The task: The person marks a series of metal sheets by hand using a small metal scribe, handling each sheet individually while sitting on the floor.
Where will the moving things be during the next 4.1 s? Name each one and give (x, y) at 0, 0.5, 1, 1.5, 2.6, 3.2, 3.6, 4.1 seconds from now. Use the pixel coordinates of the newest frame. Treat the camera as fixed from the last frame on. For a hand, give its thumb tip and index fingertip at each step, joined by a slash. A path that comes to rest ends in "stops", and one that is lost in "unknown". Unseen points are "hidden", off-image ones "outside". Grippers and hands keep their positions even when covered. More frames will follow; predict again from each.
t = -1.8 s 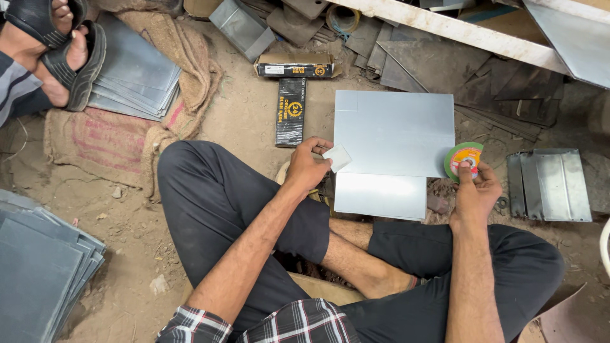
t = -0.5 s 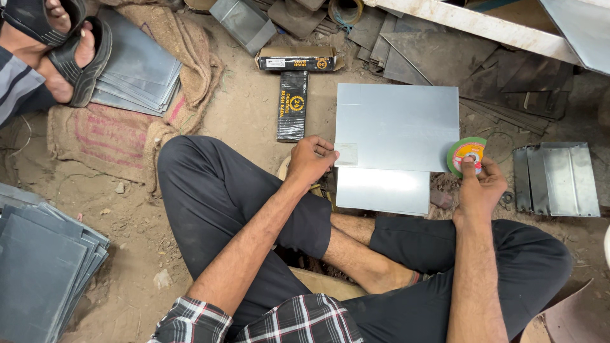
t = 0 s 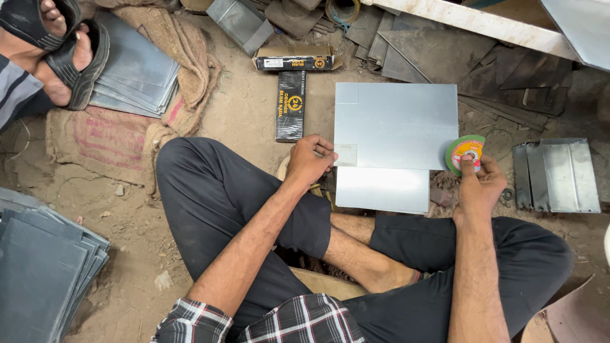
broken green and orange cutting disc: (464, 154) (464, 155) (464, 155) (468, 154) (478, 153) (374, 158) (369, 142) (368, 149)
left hand: (335, 155)/(332, 149) (336, 156)/(333, 150) (331, 150)/(332, 150) (331, 150)/(336, 148) (340, 170)/(348, 161) (339, 182)/(349, 155) (342, 181)/(348, 159) (342, 190)/(350, 162)
right hand: (466, 156)/(470, 153) (465, 157)/(470, 153) (466, 157)/(471, 153) (470, 155)/(475, 151) (468, 149)/(478, 150) (366, 153)/(369, 157) (363, 138)/(367, 147) (363, 144)/(368, 155)

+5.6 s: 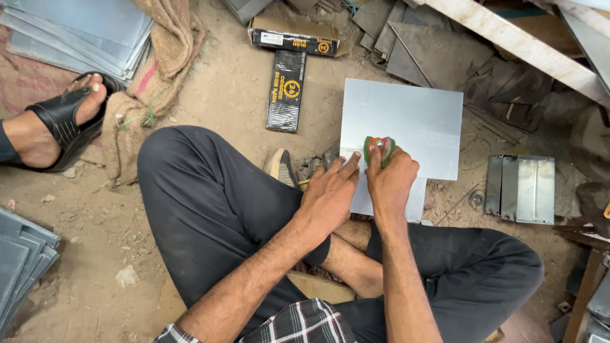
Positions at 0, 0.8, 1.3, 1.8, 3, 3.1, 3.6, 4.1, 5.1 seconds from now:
broken green and orange cutting disc: (379, 151) (380, 158) (380, 158) (387, 163) (375, 143) (372, 139) (360, 140) (363, 139) (340, 136)
left hand: (339, 199)/(353, 172) (340, 202)/(353, 171) (341, 199)/(353, 177) (346, 201)/(357, 178) (342, 182)/(350, 165) (340, 185)/(348, 167) (347, 181)/(348, 170) stops
right hand: (375, 148)/(379, 162) (376, 151)/(380, 164) (373, 149)/(380, 158) (383, 156)/(386, 157) (374, 147)/(369, 136) (369, 144)/(367, 137) (362, 148)/(354, 138) (365, 145)/(359, 135) (343, 142)/(338, 134)

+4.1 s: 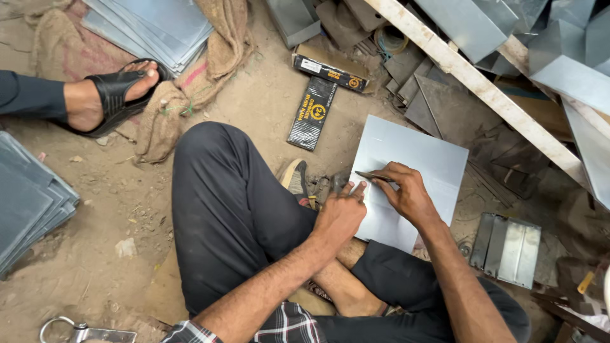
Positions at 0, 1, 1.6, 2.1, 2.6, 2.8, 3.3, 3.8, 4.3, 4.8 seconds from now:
small square metal template: (358, 183) (352, 182) (352, 183) (351, 184) (352, 184) (354, 184) (353, 183) (357, 197) (356, 197) (342, 189)
broken green and orange cutting disc: (375, 176) (355, 169) (374, 176) (361, 175) (357, 173) (378, 178) (360, 173) (466, 228) (479, 233) (462, 233)
rectangular metal sheet with scribe marks: (408, 169) (408, 169) (408, 169) (408, 169) (408, 169) (408, 169) (408, 169) (408, 169) (408, 169) (393, 182)
left hand: (349, 213)/(353, 204) (350, 211)/(350, 206) (349, 212)/(349, 207) (348, 210)/(348, 207) (347, 215)/(349, 209) (349, 213)/(350, 208) (351, 213)/(352, 205) (361, 202)/(373, 174) (355, 183)/(350, 178) (345, 180)/(340, 165)
right hand: (375, 182)/(371, 172) (356, 175)/(353, 167) (374, 183)/(369, 173) (361, 181)/(356, 171) (360, 182)/(354, 172) (376, 185)/(373, 175) (361, 179)/(359, 171) (460, 230)/(468, 226) (475, 233)/(480, 233) (463, 232)/(464, 230)

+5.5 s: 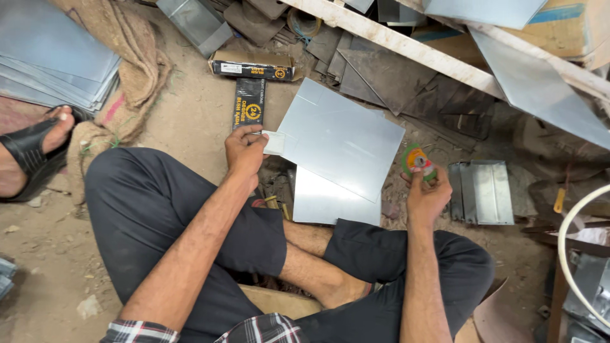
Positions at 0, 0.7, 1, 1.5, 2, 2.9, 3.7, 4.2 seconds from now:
small square metal template: (274, 143) (264, 138) (263, 135) (259, 139) (285, 162) (288, 153) (292, 147) (293, 155)
broken green and orange cutting disc: (418, 163) (395, 133) (400, 144) (402, 181) (389, 187) (352, 196) (330, 199) (338, 204)
rectangular metal sheet with scribe marks: (338, 139) (333, 140) (336, 142) (324, 152) (330, 154) (333, 147) (339, 137) (339, 137)
left hand: (266, 136)/(262, 129) (257, 131)/(253, 122) (256, 128)/(252, 119) (254, 133)/(246, 123) (278, 154)/(283, 142) (282, 144)/(287, 137) (284, 139)/(286, 133) (288, 148)/(289, 140)
right hand: (418, 166)/(422, 161) (397, 150)/(396, 149) (401, 161)/(402, 163) (409, 190)/(409, 184) (408, 187)/(401, 182) (351, 200)/(357, 195) (323, 206)/(328, 198) (340, 210)/(346, 196)

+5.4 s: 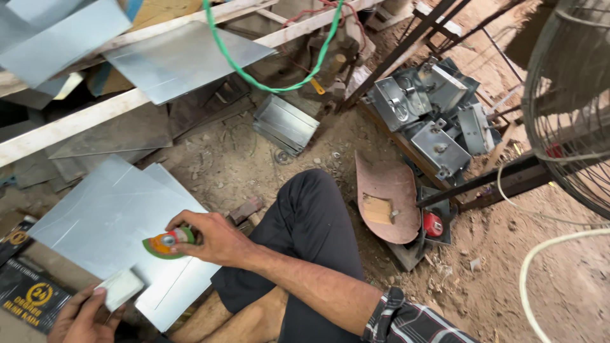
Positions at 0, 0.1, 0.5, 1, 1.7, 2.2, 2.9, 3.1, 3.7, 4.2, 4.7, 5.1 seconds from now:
small square metal template: (121, 289) (124, 283) (141, 281) (180, 210) (146, 276) (154, 277) (152, 283) (152, 271) (141, 297) (142, 295) stops
broken green and orange cutting disc: (170, 243) (171, 246) (185, 235) (227, 193) (161, 275) (175, 263) (171, 267) (174, 258) (156, 280) (160, 278) (163, 275) (165, 274)
left hand: (98, 295)/(96, 286) (104, 293)/(96, 288) (117, 288)/(115, 279) (167, 206)/(170, 200) (147, 277)/(138, 265) (153, 276)/(142, 267) (134, 277)/(138, 274) (126, 269)/(130, 266) (86, 286)/(83, 280) (91, 282)/(88, 275) stops
right hand: (174, 249)/(168, 227) (172, 253)/(174, 233) (182, 242)/(169, 211) (205, 215)/(213, 182) (150, 305)/(133, 263) (165, 293)/(153, 257) (170, 296)/(151, 263) (178, 282)/(158, 248) (158, 303)/(136, 282) (159, 297)/(138, 279) (161, 295)/(142, 276) (161, 295)/(141, 274)

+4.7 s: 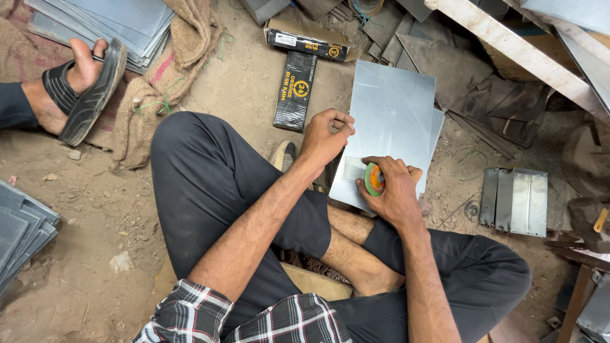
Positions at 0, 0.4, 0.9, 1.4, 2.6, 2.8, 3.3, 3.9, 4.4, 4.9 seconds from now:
broken green and orange cutting disc: (375, 178) (375, 179) (374, 180) (373, 181) (373, 181) (373, 181) (373, 181) (373, 182) (396, 185) (388, 185)
left hand: (351, 127)/(353, 123) (351, 129)/(354, 123) (352, 129)/(354, 124) (352, 130)/(354, 124) (352, 130)/(354, 125) (352, 130)/(354, 126) (352, 130)/(353, 126) (352, 131)/(353, 126) (345, 137)/(346, 129) (345, 143)/(345, 143)
right hand: (357, 184)/(366, 162) (357, 185)/(367, 161) (357, 186)/(366, 163) (357, 186)/(363, 163) (357, 186)/(364, 163) (357, 186)/(364, 163) (357, 186)/(363, 163) (356, 187)/(363, 164) (380, 186)/(387, 164) (380, 195)/(379, 167)

